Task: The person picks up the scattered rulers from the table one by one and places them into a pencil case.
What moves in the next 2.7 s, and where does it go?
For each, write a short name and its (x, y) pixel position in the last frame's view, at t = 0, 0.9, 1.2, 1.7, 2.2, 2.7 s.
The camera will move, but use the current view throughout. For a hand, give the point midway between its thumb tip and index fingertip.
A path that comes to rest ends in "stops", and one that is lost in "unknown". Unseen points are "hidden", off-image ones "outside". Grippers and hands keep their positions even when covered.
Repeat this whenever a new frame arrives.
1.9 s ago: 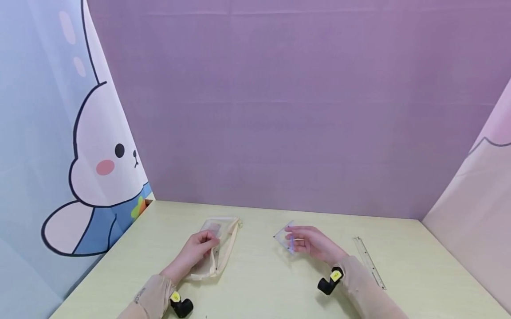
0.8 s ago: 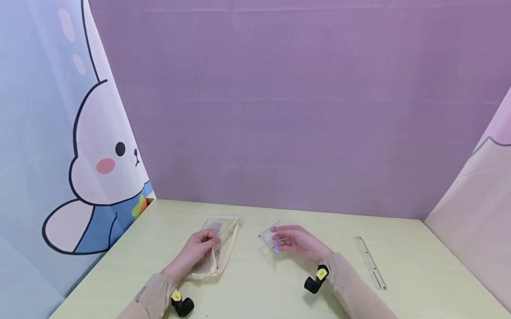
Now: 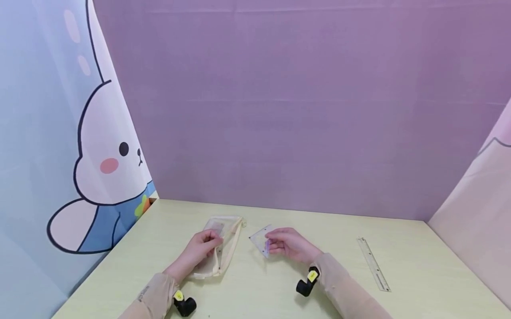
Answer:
clear triangle ruler: (261, 240) (235, 240) (230, 240) (225, 238) hidden hidden
right hand: (265, 239) (240, 239) (234, 236) (229, 233) (235, 234) (284, 232)

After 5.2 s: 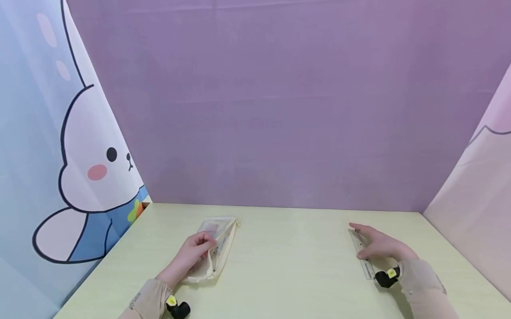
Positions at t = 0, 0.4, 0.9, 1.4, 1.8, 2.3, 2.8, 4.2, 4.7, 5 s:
clear straight ruler: (362, 253) (365, 247) (364, 247) (365, 248) (366, 247) (361, 246) (356, 245) (340, 237) (333, 238) (328, 239)
right hand: (352, 240) (352, 239) (350, 239) (351, 242) (353, 246) (350, 237) (346, 231) (335, 226) (328, 228) (324, 229)

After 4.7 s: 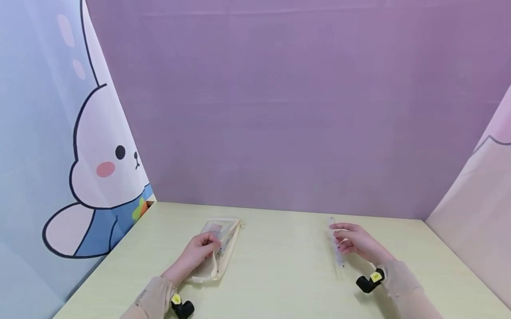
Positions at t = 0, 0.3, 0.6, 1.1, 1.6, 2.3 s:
clear straight ruler: (336, 242) (332, 243) (325, 244) (309, 247) (289, 248) (274, 247)
right hand: (331, 232) (327, 233) (320, 234) (304, 241) (284, 243) (270, 243)

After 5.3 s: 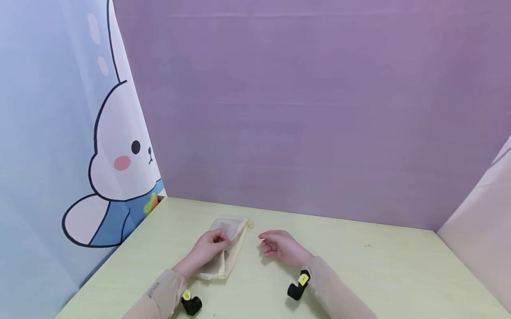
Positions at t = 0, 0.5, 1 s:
right hand: (258, 239) (291, 234) (318, 236)

